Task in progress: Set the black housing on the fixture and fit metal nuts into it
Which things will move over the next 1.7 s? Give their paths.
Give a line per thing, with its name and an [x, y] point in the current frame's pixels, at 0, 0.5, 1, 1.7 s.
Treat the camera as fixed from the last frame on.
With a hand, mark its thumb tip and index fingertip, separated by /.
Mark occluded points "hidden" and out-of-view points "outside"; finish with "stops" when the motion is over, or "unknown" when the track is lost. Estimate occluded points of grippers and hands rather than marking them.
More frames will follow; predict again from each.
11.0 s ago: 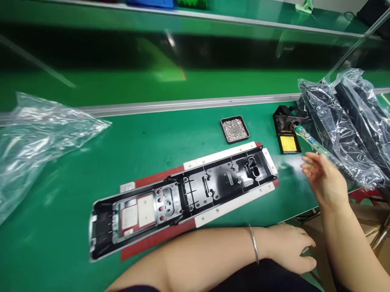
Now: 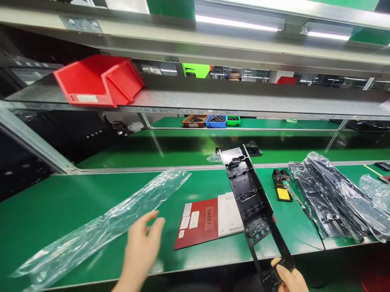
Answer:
long black plastic housing: hidden [234, 212] [224, 208] [205, 210]
left hand: [175, 205]/[173, 208] [222, 214]/[221, 211] [215, 207]/[206, 216] [213, 199]/[207, 198]

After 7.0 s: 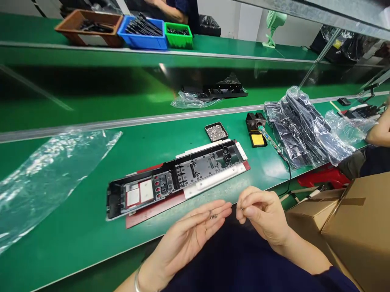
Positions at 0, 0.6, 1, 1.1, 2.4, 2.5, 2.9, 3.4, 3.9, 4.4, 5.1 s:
small metal nut: [241, 209] [219, 153] [223, 155] [223, 155] [216, 155] stops
small metal nut: hidden hidden hidden hidden hidden hidden [191, 208] [192, 198] [204, 182] [211, 165] [214, 165]
small metal nuts: [213, 216] [201, 216] [198, 215] [198, 216] [204, 215] [203, 215] [191, 204] [195, 195] [202, 189] stops
left hand: [212, 212]/[221, 201] [199, 209]/[210, 202] [195, 208]/[209, 202] [195, 208]/[209, 202] [203, 207]/[212, 202] [202, 208]/[212, 202] [186, 203]/[207, 193] [191, 195]/[211, 188] [197, 189]/[217, 184] stops
right hand: [241, 212]/[239, 218] [219, 152]/[218, 154] [222, 155]/[223, 156] [223, 156]/[223, 156] [214, 154]/[216, 154] [215, 155]/[216, 155] [214, 204]/[209, 203] [209, 203]/[203, 199] [212, 186]/[210, 185] [223, 169]/[216, 167] [223, 166]/[222, 166]

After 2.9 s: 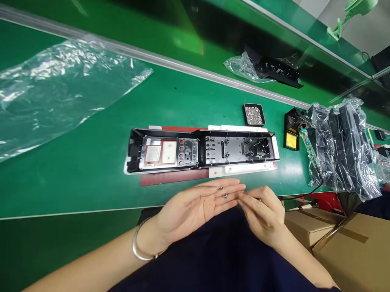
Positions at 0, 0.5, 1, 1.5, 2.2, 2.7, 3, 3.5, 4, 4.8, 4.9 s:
small metal nut: [225, 195] [233, 187] [242, 171] [248, 152] stops
small metal nut: hidden hidden [235, 185] [234, 184] [236, 184] [236, 184] [237, 192] [239, 189] [228, 162] stops
small metal nuts: [222, 189] [230, 182] [234, 175] [233, 175] [232, 175] [233, 172] [233, 167] [230, 167] [230, 173] [231, 173] [230, 170]
left hand: [220, 186]/[237, 181] [231, 182]/[245, 178] [233, 175]/[248, 175] [236, 171]/[251, 179] [237, 173]/[251, 178] [229, 180]/[247, 166] [235, 169]/[257, 158] [235, 169]/[258, 160] [234, 177]/[258, 164] [234, 174]/[257, 163] [234, 170]/[258, 160]
right hand: [245, 198]/[242, 196] [239, 194]/[235, 187] [247, 177]/[244, 175] [256, 160]/[251, 156] [255, 156]/[254, 156] [250, 178]/[247, 179] [242, 180]/[242, 184] [242, 178]/[240, 180] [232, 153]/[228, 155] [244, 176]/[240, 175] [241, 178]/[238, 176]

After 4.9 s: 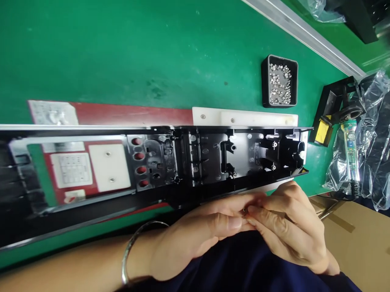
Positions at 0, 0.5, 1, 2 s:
small metal nut: [245, 211] [241, 213] [240, 214] [234, 150]
left hand: [253, 216]/[298, 200] [249, 219]/[291, 185] [250, 221]/[289, 193] [246, 225]/[270, 195]
right hand: [258, 212]/[253, 209] [251, 210]/[246, 210] [253, 210]/[247, 212] [238, 149]/[235, 150]

